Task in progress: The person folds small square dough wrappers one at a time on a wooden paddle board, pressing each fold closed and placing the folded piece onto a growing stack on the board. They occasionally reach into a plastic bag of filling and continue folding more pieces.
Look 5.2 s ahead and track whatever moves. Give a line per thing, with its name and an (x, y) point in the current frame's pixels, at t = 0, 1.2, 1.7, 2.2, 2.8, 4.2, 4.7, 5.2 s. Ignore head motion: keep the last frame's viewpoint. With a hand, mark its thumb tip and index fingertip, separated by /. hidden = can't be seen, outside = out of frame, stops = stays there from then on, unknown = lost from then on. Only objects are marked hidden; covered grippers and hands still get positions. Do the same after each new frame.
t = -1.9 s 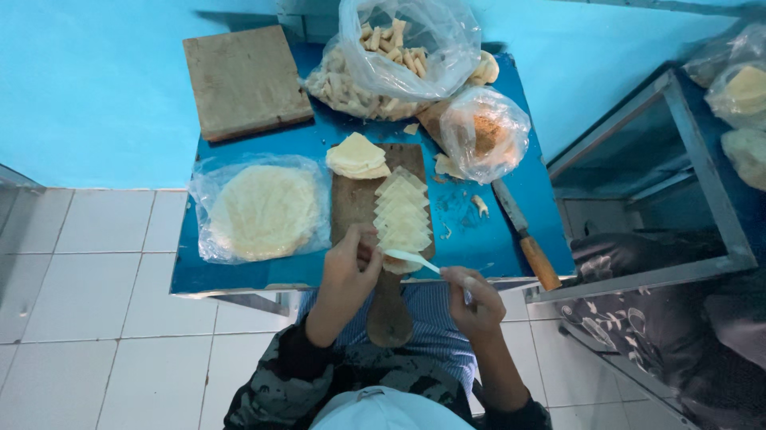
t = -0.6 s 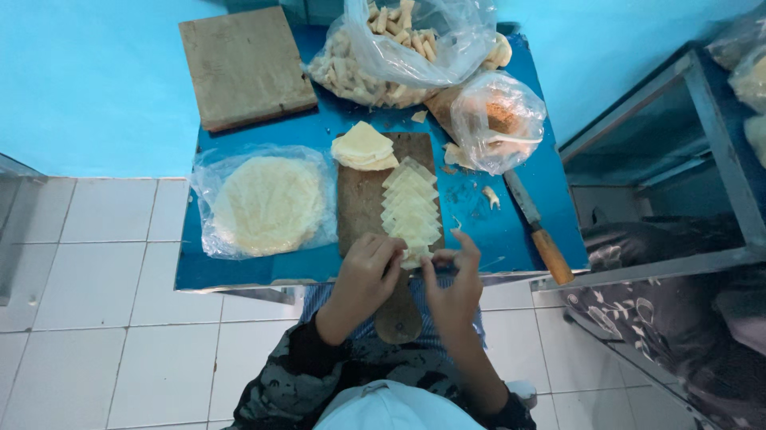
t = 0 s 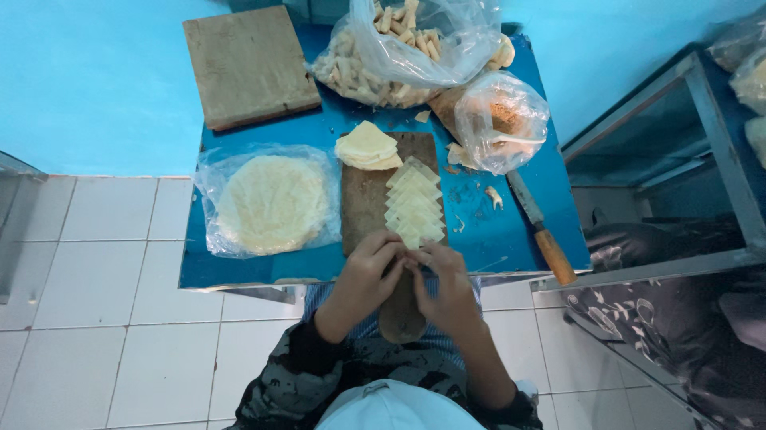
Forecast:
white plastic spoon: (512, 139) (512, 139) (512, 139) (512, 139) (512, 139) (512, 139) (512, 127) (512, 120)
small dough wrapper: (407, 253) (407, 261) (405, 264) (404, 264) (403, 260) (405, 256) (431, 13) hidden
left hand: (402, 262)/(400, 251) (398, 269)/(399, 260) (399, 275)/(398, 267) (396, 281)/(396, 275) (397, 275)/(395, 264) (406, 264)/(396, 223) (396, 255)/(384, 218) (391, 234)/(378, 205)
right hand: (415, 269)/(421, 249) (415, 270)/(432, 232) (413, 274)/(417, 260) (415, 280)/(417, 258) (413, 274)/(408, 259) (412, 267)/(422, 217) (470, 49)/outside (506, 141)/(520, 110)

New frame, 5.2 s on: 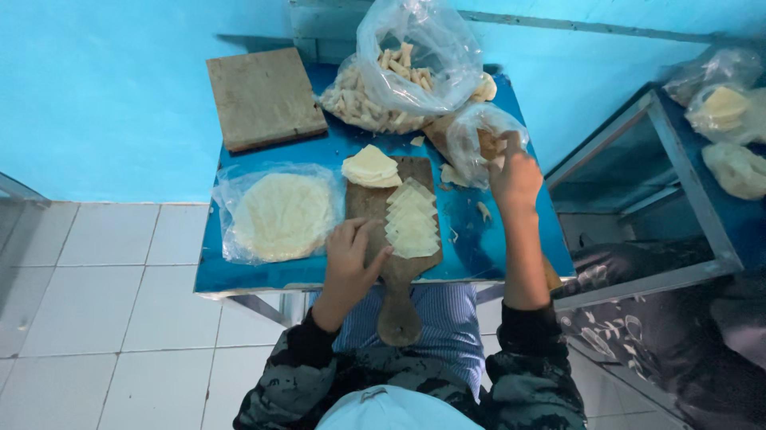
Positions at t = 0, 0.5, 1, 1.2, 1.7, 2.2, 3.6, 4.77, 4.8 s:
white plastic spoon: (498, 148) (497, 143) (493, 140) (499, 144) (496, 156) (479, 215) (425, 242) (483, 162) (483, 162)
left hand: (390, 249)/(377, 222) (392, 252)/(379, 226) (392, 255)/(379, 228) (392, 255)/(378, 229) (389, 256)/(374, 243) (389, 257)/(382, 245) (393, 251)/(389, 242) (410, 266)/(409, 254) (410, 266)/(409, 253)
right hand: (493, 166)/(505, 138) (492, 158)/(500, 137) (497, 155)/(509, 139) (491, 155)/(508, 140) (519, 157)/(546, 144) (508, 221)/(536, 206) (453, 249)/(475, 231) (430, 257)/(448, 234) (430, 257)/(448, 233)

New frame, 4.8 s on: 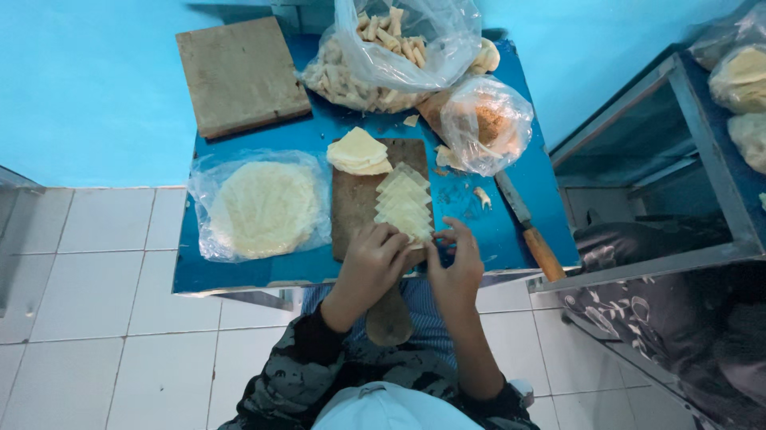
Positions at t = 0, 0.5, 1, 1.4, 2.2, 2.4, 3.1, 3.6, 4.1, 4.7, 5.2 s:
small dough wrapper: (413, 241) (414, 241) (411, 247) (409, 247) (416, 248) (414, 247) (410, 245) (410, 245) (403, 253) stops
left hand: (405, 254)/(404, 241) (402, 251)/(405, 240) (401, 265)/(404, 253) (402, 266)/(405, 255) (405, 265)/(410, 252) (403, 267)/(409, 256) (404, 263)/(409, 248) (404, 269)/(405, 255) (395, 267)/(398, 258) (395, 273)/(396, 263) (394, 266)/(393, 259)
right hand: (427, 243)/(446, 218) (429, 238)/(445, 210) (423, 257)/(446, 228) (416, 259)/(436, 234) (419, 259)/(456, 228) (417, 259)/(449, 232) (412, 259)/(431, 247) (421, 258)/(438, 236) (411, 267)/(429, 235) (410, 268)/(415, 256) (413, 262)/(413, 235)

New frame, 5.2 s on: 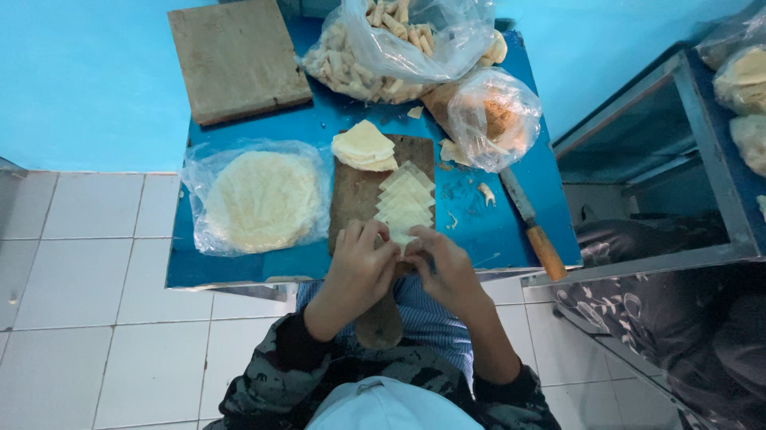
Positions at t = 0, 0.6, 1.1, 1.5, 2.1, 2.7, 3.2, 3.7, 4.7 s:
white plastic spoon: (490, 139) (490, 139) (490, 139) (490, 139) (490, 139) (498, 129) (503, 124) (498, 125) (437, 217)
left hand: (394, 261)/(392, 254) (393, 255)/(393, 245) (392, 251)/(393, 241) (386, 239)/(387, 219) (404, 244)/(390, 207) (419, 336)/(411, 311) (445, 335)/(429, 316) (407, 257)/(399, 239) (391, 236)/(383, 228)
right hand: (412, 257)/(413, 230) (408, 255)/(409, 241) (410, 247)/(409, 235) (411, 235)/(417, 220) (414, 246)/(430, 204) (478, 65)/(499, 18) (496, 132)/(506, 110) (514, 120)/(537, 102) (463, 218)/(480, 198)

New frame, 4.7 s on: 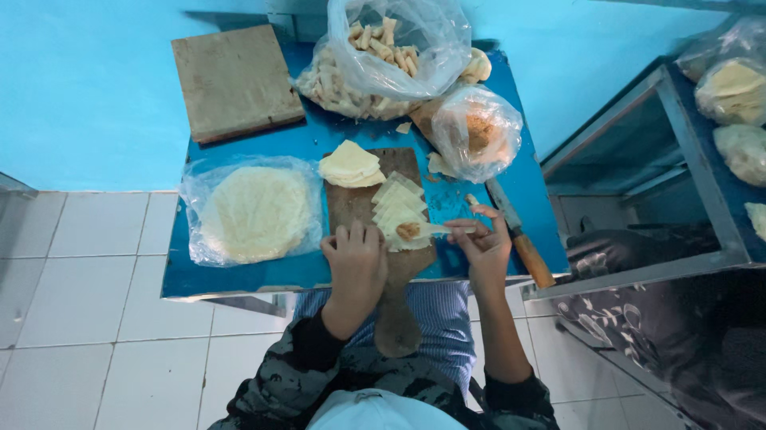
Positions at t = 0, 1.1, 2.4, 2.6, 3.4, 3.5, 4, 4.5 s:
white plastic spoon: (431, 229) (461, 201) (487, 145) stops
small dough wrapper: (405, 238) (407, 239) (410, 242) (408, 243) (407, 242) (408, 242) (407, 247) (406, 253)
left hand: (386, 248)/(377, 240) (391, 233)/(391, 222) (403, 245)/(404, 237) (403, 245)/(404, 236) (404, 258)/(404, 245) (405, 253)/(406, 244) (400, 269)/(404, 257) (400, 263)/(400, 255)
right hand: (456, 230)/(473, 210) (492, 219)/(511, 213) (428, 240)/(449, 212) (420, 245)/(444, 214) (421, 245)/(433, 215) (420, 247)/(434, 215) (418, 263)/(421, 251) (417, 261)/(429, 231)

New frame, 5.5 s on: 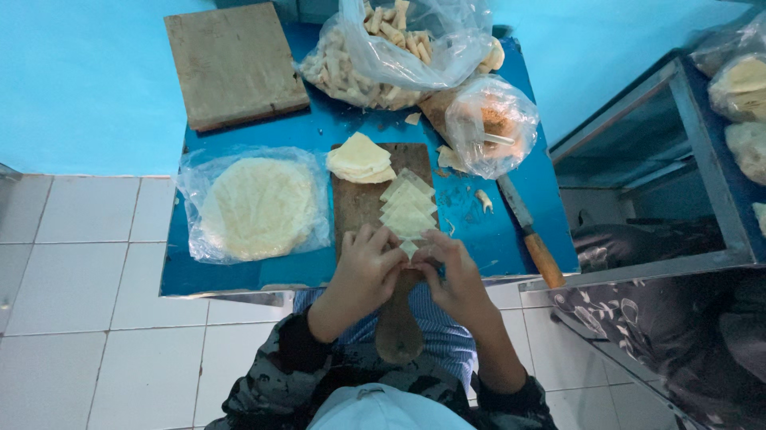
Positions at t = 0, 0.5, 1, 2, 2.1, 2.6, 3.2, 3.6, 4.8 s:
white plastic spoon: (497, 139) (497, 139) (497, 139) (497, 139) (497, 139) (497, 139) (506, 133) (504, 123) (521, 149)
small dough wrapper: (409, 251) (406, 247) (405, 244) (413, 231) (423, 236) hidden hidden hidden hidden
left hand: (400, 267)/(401, 261) (402, 262)/(399, 255) (402, 261)/(402, 249) (398, 248)/(397, 214) (406, 252)/(400, 213) (407, 252)/(393, 211) (397, 241)/(386, 210) (394, 241)/(384, 214) (393, 230)/(389, 215)
right hand: (422, 266)/(426, 244) (416, 264)/(415, 251) (418, 261)/(415, 245) (424, 235)/(442, 212) (425, 240)/(451, 208) (429, 236)/(449, 210) (497, 138)/(522, 116) (493, 131)/(509, 118) (539, 151)/(569, 141)

